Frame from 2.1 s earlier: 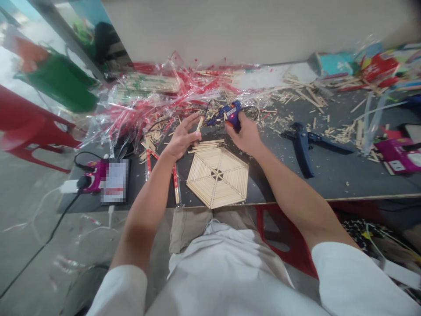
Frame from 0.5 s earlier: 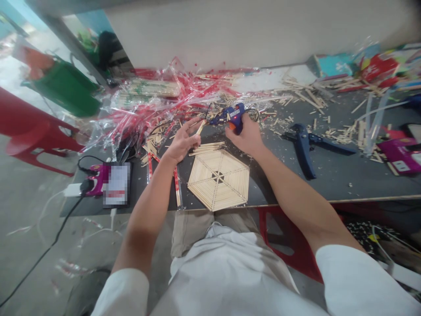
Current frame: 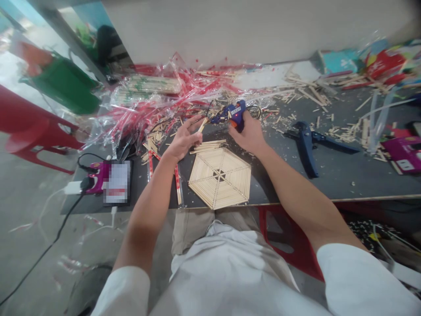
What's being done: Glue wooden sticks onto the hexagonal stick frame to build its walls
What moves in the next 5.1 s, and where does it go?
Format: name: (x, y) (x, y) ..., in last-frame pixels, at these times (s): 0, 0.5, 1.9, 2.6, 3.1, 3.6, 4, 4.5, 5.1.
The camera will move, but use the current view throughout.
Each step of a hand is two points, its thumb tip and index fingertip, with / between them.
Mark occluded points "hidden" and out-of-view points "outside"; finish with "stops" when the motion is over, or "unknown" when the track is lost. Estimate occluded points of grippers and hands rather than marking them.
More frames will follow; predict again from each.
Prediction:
blue hot glue gun: (235, 112) (235, 111) (247, 112) stops
short wooden stick: (202, 126) (203, 125) (186, 129) (186, 127) (186, 127) (182, 112) (208, 126) (212, 128) (212, 129)
short wooden stick: hidden hidden hidden hidden hidden (219, 112) (232, 112) (226, 127) (222, 129)
left hand: (202, 136)/(204, 116) (202, 136)/(204, 116) (172, 108)/(176, 113) (156, 103)/(168, 113) (163, 104)/(160, 108) (200, 121)/(175, 99) (218, 148)/(203, 108) (219, 143)/(202, 109) (217, 140)/(203, 110)
right hand: (228, 127)/(233, 120) (229, 126)/(234, 121) (247, 121)/(253, 113) (189, 143)/(187, 145) (188, 142)/(185, 144) (218, 126)/(217, 107) (225, 126)/(233, 102) (220, 129)/(226, 112) (217, 127)/(222, 115)

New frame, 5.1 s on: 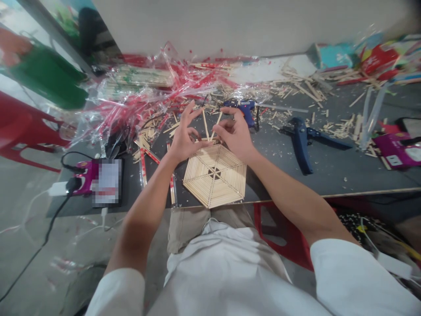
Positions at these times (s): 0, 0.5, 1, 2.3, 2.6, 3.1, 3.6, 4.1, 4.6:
short wooden stick: (206, 126) (206, 125) (196, 117) (206, 124) (207, 125) (208, 126) (205, 123) (204, 121) (200, 119)
short wooden stick: (216, 126) (218, 126) (233, 123) (209, 123) (210, 124) (210, 126) (207, 123) (206, 121) (202, 119)
left hand: (211, 137)/(197, 105) (214, 144)/(197, 102) (205, 137)/(177, 95) (216, 146)/(192, 98) (217, 148)/(195, 99) (218, 148)/(198, 101) (216, 145)/(192, 97) (212, 144)/(189, 96) (203, 136)/(187, 97)
right hand: (211, 123)/(217, 110) (217, 117)/(222, 111) (231, 111)/(235, 117) (210, 128)/(211, 129) (212, 126)/(212, 129) (210, 129)/(212, 131) (217, 122)/(220, 123) (217, 128)/(219, 125) (217, 125)/(221, 129)

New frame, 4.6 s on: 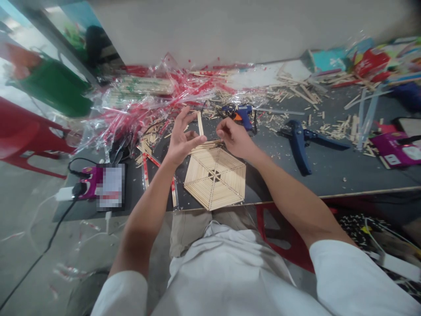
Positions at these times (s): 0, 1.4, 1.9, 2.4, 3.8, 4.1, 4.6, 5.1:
short wooden stick: (199, 124) (201, 124) (203, 126) (204, 127) (206, 129) (205, 131) (204, 131) (214, 134)
short wooden stick: (201, 124) (203, 124) (205, 125) (205, 127) (208, 129) (207, 131) (206, 131) (216, 134)
left hand: (203, 140)/(186, 104) (205, 142)/(191, 107) (205, 143)/(194, 108) (206, 143)/(197, 111) (210, 151)/(192, 105) (213, 150)/(188, 103) (215, 150)/(192, 104) (213, 149)/(215, 117)
right hand: (215, 129)/(220, 133) (212, 139)/(216, 140) (212, 140)/(214, 141) (215, 135)/(209, 137) (208, 140)/(205, 128) (207, 144)/(203, 127) (208, 141)/(204, 128) (215, 128)/(215, 126)

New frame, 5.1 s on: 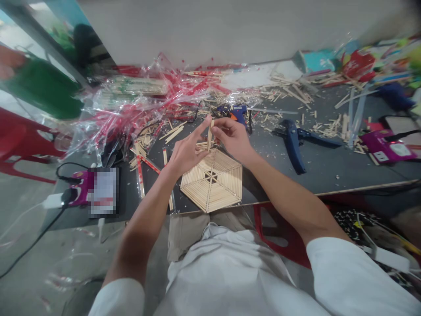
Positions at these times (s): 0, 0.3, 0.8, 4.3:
left hand: (209, 150)/(210, 118) (210, 150)/(214, 120) (203, 139)/(209, 135) (209, 141)/(207, 137)
right hand: (210, 130)/(210, 128) (211, 129)/(214, 127) (204, 142)/(206, 138) (352, 178)/(270, 213)

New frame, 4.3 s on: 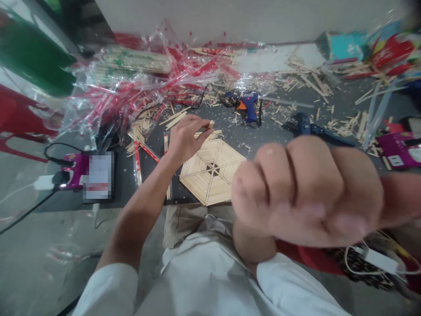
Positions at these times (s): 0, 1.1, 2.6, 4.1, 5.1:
short wooden stick: (208, 126) (202, 118) (212, 125) (213, 121) (214, 127)
short wooden stick: (209, 127) (204, 118) (213, 127) (214, 123) (214, 129)
left hand: (214, 129)/(211, 125) (204, 121)/(203, 107) (200, 129)/(209, 125) (202, 126)/(205, 122) (206, 130)/(209, 131)

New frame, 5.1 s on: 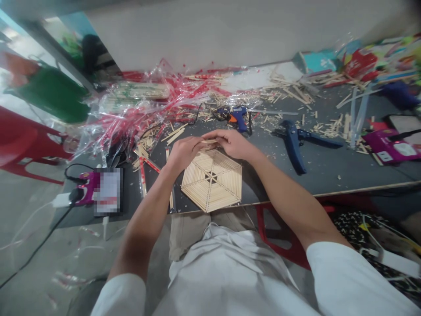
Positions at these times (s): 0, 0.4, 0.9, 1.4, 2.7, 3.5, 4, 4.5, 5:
short wooden stick: (209, 140) (196, 136) (191, 140) (191, 140) (191, 140) hidden hidden hidden hidden
short wooden stick: (209, 142) (196, 138) (191, 142) (191, 142) (191, 142) hidden hidden hidden hidden
short wooden stick: hidden hidden (178, 131) (178, 131) (178, 130) (202, 128) (211, 135) (210, 144) (199, 134)
left hand: (203, 143)/(206, 143) (189, 134)/(193, 133) (190, 136)/(190, 135) (157, 118)/(161, 114) (172, 139)/(173, 138) (197, 137)/(198, 136) (208, 145)/(207, 144) (215, 163)/(209, 119) (211, 150)/(196, 112)
right hand: (213, 140)/(202, 140) (220, 128)/(220, 133) (212, 141)/(208, 142) (214, 132)/(213, 135) (216, 132)/(219, 131) (217, 126)/(217, 133) (207, 134)/(208, 141) (208, 134)/(211, 145) (223, 123)/(225, 123)

